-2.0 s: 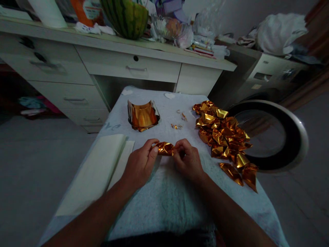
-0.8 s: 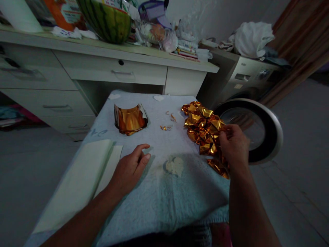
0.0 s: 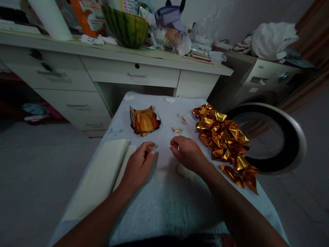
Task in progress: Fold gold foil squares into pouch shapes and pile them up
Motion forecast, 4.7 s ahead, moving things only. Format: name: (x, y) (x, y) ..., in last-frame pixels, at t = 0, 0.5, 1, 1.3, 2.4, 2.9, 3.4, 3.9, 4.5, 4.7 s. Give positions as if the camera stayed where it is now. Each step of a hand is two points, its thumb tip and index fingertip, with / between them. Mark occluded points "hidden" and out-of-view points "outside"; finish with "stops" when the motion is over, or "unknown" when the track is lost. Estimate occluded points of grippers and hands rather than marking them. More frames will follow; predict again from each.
gold foil square with white back: hidden (145, 121) (146, 122) (149, 122) (162, 148) (165, 146) (166, 150) (167, 156) (160, 160) (160, 159)
left hand: (154, 151)/(156, 146) (145, 148)/(145, 141) (145, 149)/(146, 141) (146, 147)/(146, 141) (151, 151)/(148, 143) (151, 150)/(146, 135) (154, 152)/(154, 145) (152, 157)/(155, 153) (154, 152)/(152, 145) (155, 153)/(153, 143)
right hand: (173, 147)/(171, 146) (154, 125)/(158, 130) (160, 126)/(159, 129) (161, 127)/(159, 129) (181, 143)/(183, 145) (186, 143)/(188, 143) (186, 143)/(189, 142) (183, 151)/(181, 152) (175, 158)/(173, 159) (172, 157)/(175, 157)

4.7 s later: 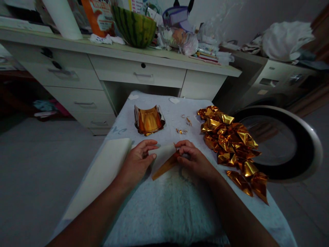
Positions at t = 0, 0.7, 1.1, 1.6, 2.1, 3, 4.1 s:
gold foil square with white back: (163, 161) (168, 154) (167, 154) (169, 156) (169, 157) (169, 158) (166, 162)
left hand: (159, 154)/(157, 144) (165, 159)/(160, 142) (161, 154)/(158, 149) (160, 153)/(159, 153) (160, 152)/(159, 154) (160, 152)/(159, 156) (156, 157)/(157, 155)
right hand: (177, 159)/(179, 159) (179, 151)/(183, 151) (179, 152)/(182, 140) (179, 149)/(181, 154) (180, 148)/(183, 155) (179, 148)/(183, 157) (176, 154)/(179, 159)

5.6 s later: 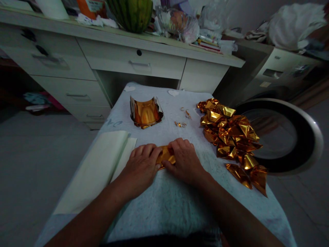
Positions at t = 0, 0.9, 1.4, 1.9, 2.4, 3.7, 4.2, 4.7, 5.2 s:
gold foil square with white back: (164, 156) (165, 156) (166, 157) (158, 158) (157, 159) (156, 160) (156, 160) (158, 161) (157, 163)
left hand: (158, 162)/(162, 152) (153, 168)/(162, 154) (148, 168)/(163, 154) (149, 169)/(161, 151) (144, 147)/(145, 146) (149, 152)/(150, 151) (150, 151)/(152, 151) (151, 150)/(154, 154) (150, 154)/(149, 157)
right hand: (163, 160)/(169, 151) (176, 163)/(180, 143) (186, 158)/(183, 141) (165, 157)/(160, 159) (162, 158)/(156, 156) (157, 151)/(155, 148) (156, 149)/(156, 151) (155, 150)/(154, 151) (154, 151)/(155, 154)

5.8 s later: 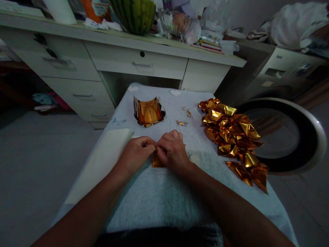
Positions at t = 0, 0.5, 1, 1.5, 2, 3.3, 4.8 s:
gold foil square with white back: (159, 158) (159, 156) (159, 156) (163, 153) (164, 153) (175, 153) (172, 152)
left hand: (153, 147)/(154, 151) (157, 143)/(157, 148) (154, 144)/(153, 150) (149, 145)/(148, 148) (151, 138)/(151, 142) (165, 156)/(170, 153) (167, 162)/(169, 164)
right hand: (158, 146)/(157, 150) (160, 143)/(159, 146) (159, 144)/(158, 146) (164, 138)/(163, 141) (165, 138)/(165, 138) (187, 124)/(185, 128) (182, 162)/(178, 163)

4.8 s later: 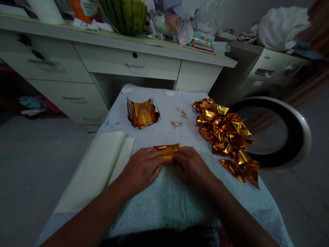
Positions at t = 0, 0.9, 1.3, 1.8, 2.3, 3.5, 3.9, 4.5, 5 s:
left hand: (162, 164)/(164, 166) (160, 160)/(158, 166) (159, 159)/(155, 164) (157, 159)/(154, 164) (156, 160)/(156, 159) (148, 178)/(158, 169) (148, 176)/(158, 170) (150, 177)/(155, 172) (161, 167)/(164, 168)
right hand: (177, 162)/(173, 164) (179, 157)/(179, 158) (178, 156)/(180, 159) (178, 155)/(180, 159) (178, 155)/(182, 154) (167, 158)/(174, 154) (178, 156)/(184, 153) (184, 155)/(186, 152) (185, 155)/(187, 153)

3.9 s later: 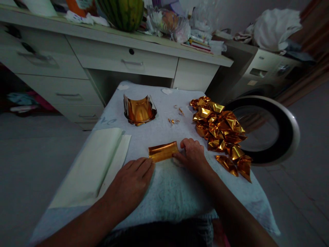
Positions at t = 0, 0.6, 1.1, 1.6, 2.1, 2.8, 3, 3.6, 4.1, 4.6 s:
gold foil square with white back: (163, 152) (164, 152) (165, 150) (164, 151) (165, 152) (166, 142) (165, 141) (169, 142) (159, 145) (161, 150)
left hand: (145, 172)/(154, 166) (147, 173)/(151, 168) (158, 163)/(160, 164) (158, 162)/(161, 162) (157, 157)/(158, 143) (158, 147)/(155, 147) (158, 147)/(154, 144) (167, 157)/(170, 143) (157, 141)/(159, 137) (154, 141)/(152, 138)
right hand: (175, 153)/(181, 149) (180, 152)/(183, 149) (182, 152)/(183, 149) (174, 157)/(173, 154) (173, 155)/(173, 147) (174, 148)/(172, 145) (175, 144)/(173, 144) (177, 140)/(173, 139) (169, 155)/(166, 141) (172, 141)/(174, 141)

